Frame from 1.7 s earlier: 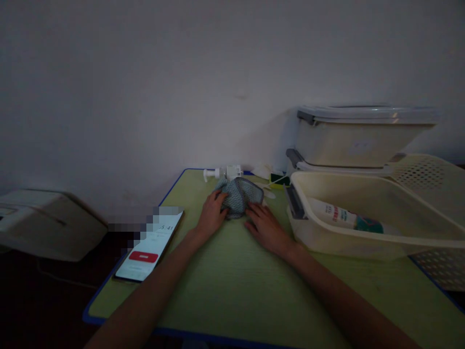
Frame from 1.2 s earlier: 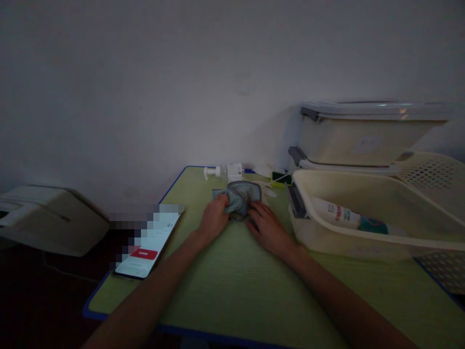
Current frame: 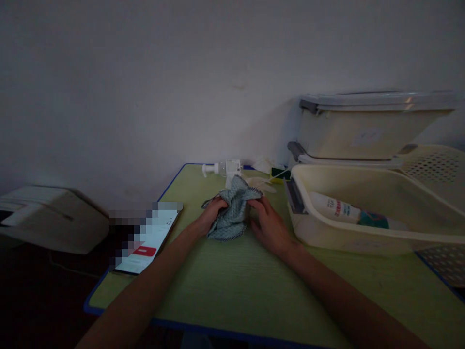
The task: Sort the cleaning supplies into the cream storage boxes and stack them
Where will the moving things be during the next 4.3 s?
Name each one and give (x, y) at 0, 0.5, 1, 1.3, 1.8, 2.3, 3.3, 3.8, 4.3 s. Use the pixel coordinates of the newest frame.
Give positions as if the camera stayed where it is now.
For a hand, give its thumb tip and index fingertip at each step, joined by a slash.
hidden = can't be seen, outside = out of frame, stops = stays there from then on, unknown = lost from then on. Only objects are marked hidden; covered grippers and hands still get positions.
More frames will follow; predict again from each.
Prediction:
grey-green cleaning cloth: (234, 209) (233, 230) (242, 240) (246, 235) (237, 236) (239, 240) (252, 298) (254, 300) (257, 301)
left hand: (228, 201)/(232, 204) (240, 203)/(241, 202) (243, 215)/(240, 216) (221, 195)/(221, 195) (215, 192)/(215, 180) (229, 275)/(231, 270) outside unknown
right hand: (254, 218)/(244, 200) (250, 237)/(245, 237) (260, 251)/(260, 257) (272, 261)/(275, 271) (267, 251)/(272, 256) (267, 283)/(266, 273) unknown

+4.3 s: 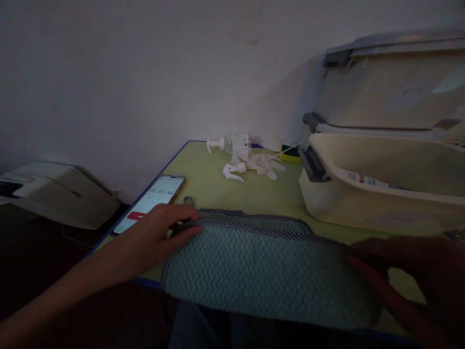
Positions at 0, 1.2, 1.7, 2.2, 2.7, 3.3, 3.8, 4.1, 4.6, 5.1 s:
grey-green cleaning cloth: (265, 269) (256, 253) (257, 251) (253, 254) (250, 254) (263, 246) (257, 247) stops
left hand: (192, 229)/(196, 232) (206, 210)/(212, 206) (244, 255)/(249, 224) (226, 260)/(240, 227) (227, 261)/(239, 226) (264, 220)/(264, 206) (288, 207)/(292, 203) (289, 211)/(294, 205) (288, 209)/(297, 212) (286, 215)/(299, 220)
right hand: (337, 251)/(337, 244) (319, 226)/(299, 223) (276, 254)/(272, 221) (271, 273)/(266, 229) (271, 271)/(266, 229) (302, 222)/(287, 217) (323, 229)/(314, 229) (322, 230)/(309, 226) (323, 229)/(303, 215) (322, 235)/(305, 232)

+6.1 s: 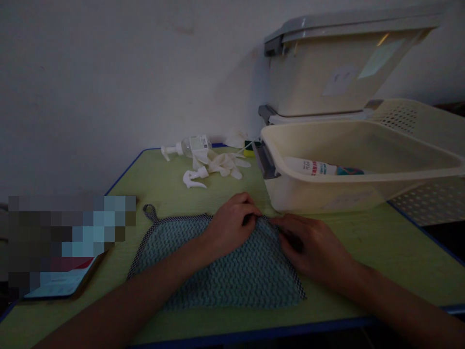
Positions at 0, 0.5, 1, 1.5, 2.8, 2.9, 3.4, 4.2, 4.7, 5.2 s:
grey-green cleaning cloth: (220, 264) (221, 264) (220, 264) (219, 264) (222, 261) (218, 255) (215, 249) (210, 247) stops
left hand: (251, 216)/(264, 219) (246, 215)/(262, 218) (245, 214)/(262, 216) (243, 213)/(259, 213) (231, 289)/(256, 276) (255, 300)/(279, 277) outside/(313, 297) (220, 209)/(222, 210) (190, 214)/(188, 214) (186, 213)/(184, 216)
right hand: (283, 234)/(266, 227) (282, 228)/(268, 226) (280, 230)/(266, 229) (278, 233)/(262, 231) (276, 231)/(264, 224) (276, 231)/(265, 225) (277, 229)/(265, 223) (273, 227)/(259, 227) (211, 206)/(213, 208) (216, 203)/(217, 208)

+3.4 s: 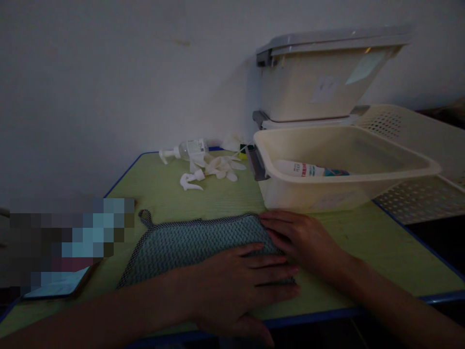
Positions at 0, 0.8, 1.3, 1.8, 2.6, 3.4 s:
left hand: (280, 348)/(301, 291) (215, 210)/(217, 211) (186, 216)/(185, 215) (183, 214)/(181, 217) stops
right hand: (269, 228)/(258, 223) (264, 226)/(251, 226) (208, 207)/(209, 209) (212, 204)/(213, 209) (212, 203)/(210, 209) (210, 202)/(208, 207)

